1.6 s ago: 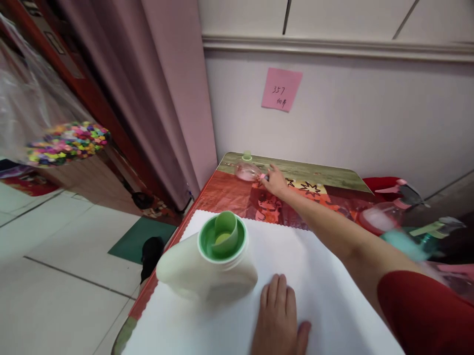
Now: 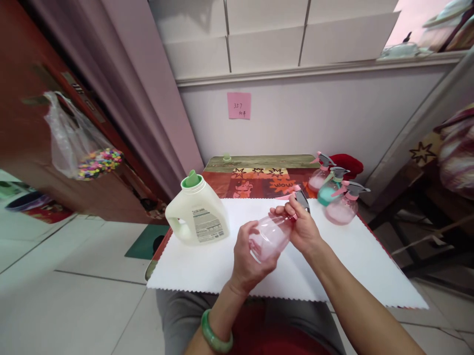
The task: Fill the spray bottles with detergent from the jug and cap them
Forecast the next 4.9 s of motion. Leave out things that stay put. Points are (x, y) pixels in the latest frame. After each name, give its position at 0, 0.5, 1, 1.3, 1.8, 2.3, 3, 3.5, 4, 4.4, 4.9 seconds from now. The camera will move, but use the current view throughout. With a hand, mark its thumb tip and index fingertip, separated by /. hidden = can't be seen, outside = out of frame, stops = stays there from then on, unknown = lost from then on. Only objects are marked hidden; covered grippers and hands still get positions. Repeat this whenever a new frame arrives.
pink translucent spray bottle: (270, 237) (272, 233) (275, 251) (261, 250) (256, 214) (266, 199) stops
pink and grey trigger spray head: (299, 199) (305, 199) (295, 195) (305, 179) (302, 201) (298, 205) stops
white detergent jug with green spout: (197, 213) (197, 213) (197, 213) (197, 213) (197, 213) (197, 213) (197, 213) (197, 213) (206, 213) (217, 210) (221, 205)
left hand: (273, 249)/(257, 222) (282, 250)/(265, 223) (255, 240)/(281, 251) (245, 249)/(264, 249) (265, 223)/(248, 207) (275, 207)/(259, 193) (272, 232)/(263, 210) (195, 263)/(188, 256) (199, 260)/(195, 256) (198, 234)/(184, 234) (221, 223)/(213, 211)
right hand: (291, 192)/(295, 217) (298, 190)/(298, 211) (292, 192)/(299, 215) (305, 171)/(305, 184) (303, 208)/(302, 207) (299, 208)/(301, 198) (301, 207)/(303, 198) (232, 227)/(242, 190) (214, 218)/(221, 200) (232, 211)/(236, 197) (241, 204)/(245, 188)

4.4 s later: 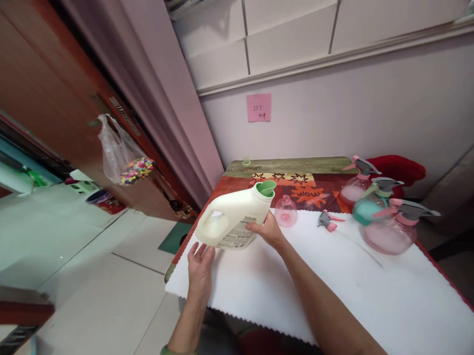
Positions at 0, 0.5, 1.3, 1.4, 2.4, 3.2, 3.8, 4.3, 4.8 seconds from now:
white detergent jug with green spout: (232, 219) (236, 215) (212, 216) (212, 213) (213, 205) (212, 199) (213, 197) stops
left hand: (211, 245)/(199, 242) (233, 236)/(226, 221) (212, 238)/(197, 224) (213, 236)/(199, 224) (215, 223)/(200, 212) (214, 218)/(200, 208) (216, 217)/(201, 203) (218, 215)/(200, 198) (219, 213)/(201, 196)
right hand: (245, 225)/(250, 208) (254, 219)/(260, 199) (272, 204)/(263, 202) (273, 204)/(265, 201) (276, 200)/(268, 199) stops

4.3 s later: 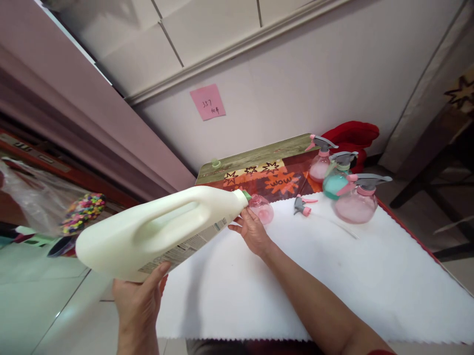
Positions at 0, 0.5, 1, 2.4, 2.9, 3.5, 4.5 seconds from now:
left hand: (171, 255)/(149, 239) (171, 254)/(148, 237) (170, 252)/(149, 243) (167, 256)/(143, 248) (164, 259)/(141, 246) (162, 261)/(139, 246) (162, 260)/(137, 244)

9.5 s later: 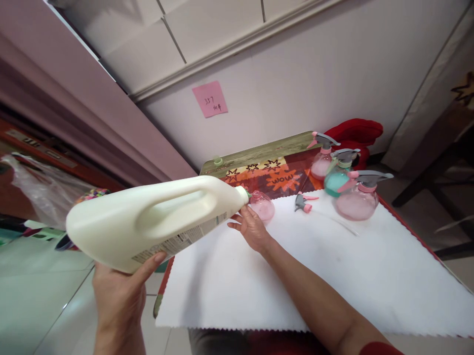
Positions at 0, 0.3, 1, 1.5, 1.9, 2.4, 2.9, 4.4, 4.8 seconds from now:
white detergent jug with green spout: (159, 221) (159, 220) (159, 219) (159, 217) (160, 216) (161, 216) (161, 215) (165, 209) (166, 208)
left hand: (165, 249)/(136, 231) (166, 249)/(136, 227) (166, 246)/(133, 224) (166, 245)/(132, 221) (166, 246)/(132, 222) (167, 244)/(133, 220) (167, 244)/(133, 221) (170, 238)/(134, 214) (170, 237)/(135, 213)

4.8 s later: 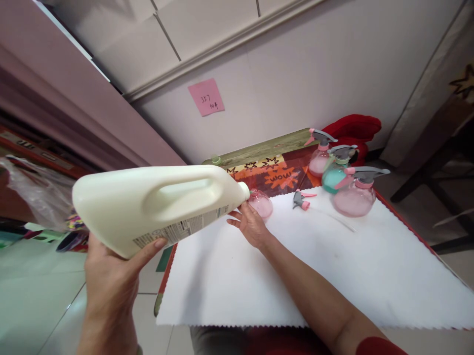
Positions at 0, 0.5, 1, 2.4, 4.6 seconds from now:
white detergent jug with green spout: (161, 208) (162, 206) (164, 204) (167, 199) (172, 187)
left hand: (166, 237)/(130, 214) (167, 236)/(124, 207) (168, 234)/(128, 207) (169, 229)/(129, 202) unknown

